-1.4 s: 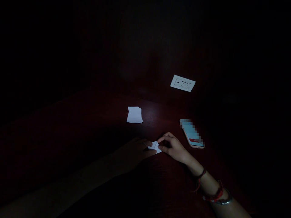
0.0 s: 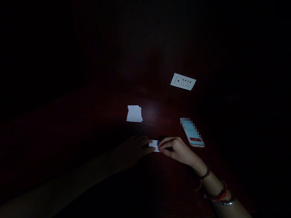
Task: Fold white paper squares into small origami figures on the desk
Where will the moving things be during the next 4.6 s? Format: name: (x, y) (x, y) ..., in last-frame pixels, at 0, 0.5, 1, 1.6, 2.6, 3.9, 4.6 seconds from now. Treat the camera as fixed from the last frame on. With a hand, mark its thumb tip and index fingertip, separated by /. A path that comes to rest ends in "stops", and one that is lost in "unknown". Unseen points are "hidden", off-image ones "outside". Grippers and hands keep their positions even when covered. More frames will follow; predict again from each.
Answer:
right hand: (162, 151)/(157, 152) (162, 148)/(155, 147) (162, 150)/(156, 152) (161, 144)/(158, 145) (162, 150)/(157, 151) (162, 150)/(158, 149) (163, 152)/(157, 147)

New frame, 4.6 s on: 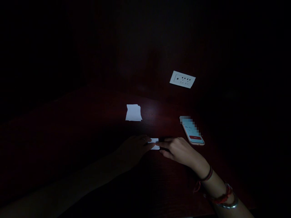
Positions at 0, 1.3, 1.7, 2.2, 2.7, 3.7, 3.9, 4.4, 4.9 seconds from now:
small folded white paper: (154, 144) (151, 143) (152, 144) (149, 148) (150, 148) (151, 144) (152, 145) (154, 149) (153, 149)
left hand: (144, 150)/(156, 145) (140, 150)/(153, 144) (142, 150)/(154, 145) (147, 145)/(151, 138) (148, 147)/(147, 140) (147, 146)/(151, 138) (146, 146)/(151, 142) (148, 150)/(155, 149) (145, 150)/(155, 148)
right hand: (162, 152)/(157, 146) (163, 150)/(157, 148) (161, 150)/(158, 149) (159, 151)/(153, 148) (160, 150)/(155, 147) (158, 150)/(155, 148) (158, 151)/(154, 149) (158, 145)/(154, 142) (159, 144)/(157, 145)

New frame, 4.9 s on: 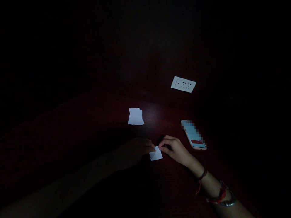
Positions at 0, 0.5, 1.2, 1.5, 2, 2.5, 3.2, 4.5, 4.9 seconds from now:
left hand: (147, 154)/(157, 152) (141, 153)/(157, 153) (144, 151)/(157, 150) (145, 153)/(156, 148) (144, 154)/(155, 151) (144, 153)/(155, 152) (147, 151)/(155, 151) (146, 155)/(159, 152) (143, 156)/(158, 156)
right hand: (161, 148)/(159, 149) (161, 148)/(160, 149) (163, 150)/(156, 145) (162, 152)/(156, 149) (162, 157)/(157, 158) (163, 152)/(160, 152) (163, 153)/(159, 147) (161, 150)/(159, 150) (162, 152)/(160, 154)

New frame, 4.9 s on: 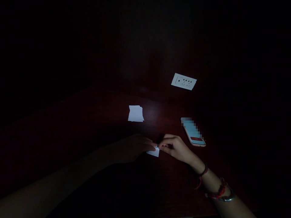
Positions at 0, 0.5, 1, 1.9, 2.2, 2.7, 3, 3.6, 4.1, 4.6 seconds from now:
right hand: (161, 147)/(159, 149) (163, 150)/(158, 151) (163, 150)/(158, 151) (165, 151)/(158, 151) (165, 151)/(159, 153) (168, 146)/(162, 144) (164, 149)/(157, 148) (161, 145)/(159, 147) stops

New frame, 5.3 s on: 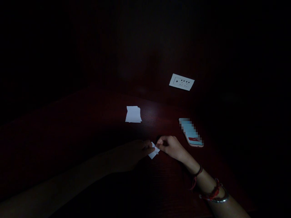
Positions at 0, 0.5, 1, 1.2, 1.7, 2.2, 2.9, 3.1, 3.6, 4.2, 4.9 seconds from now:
left hand: (141, 156)/(157, 149) (145, 155)/(157, 150) (146, 153)/(159, 151) (145, 152)/(157, 150) (144, 152)/(156, 151) (143, 151)/(156, 151) (140, 151)/(155, 149) (141, 150)/(155, 150) (144, 150)/(156, 149) (143, 151)/(155, 149) (141, 147)/(152, 148)
right hand: (159, 146)/(157, 147) (159, 142)/(158, 142) (162, 152)/(153, 150) (162, 152)/(154, 150) (164, 151)/(160, 150) (163, 151)/(158, 152) (163, 151)/(153, 147) (162, 152)/(153, 148) (163, 151)/(154, 148) (162, 151)/(154, 146) (164, 148)/(157, 144)

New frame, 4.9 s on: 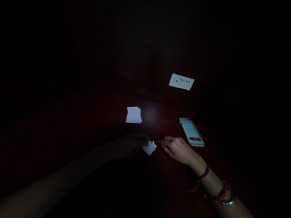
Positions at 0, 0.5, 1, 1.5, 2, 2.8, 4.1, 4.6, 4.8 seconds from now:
left hand: (141, 146)/(152, 146) (145, 145)/(151, 146) (146, 146)/(150, 146) (146, 148)/(151, 147) stops
right hand: (164, 146)/(157, 142) (162, 149)/(155, 149) (163, 148)/(155, 144) (162, 148)/(156, 145) (160, 148)/(156, 145) (160, 148)/(156, 147) (158, 146)/(154, 146) stops

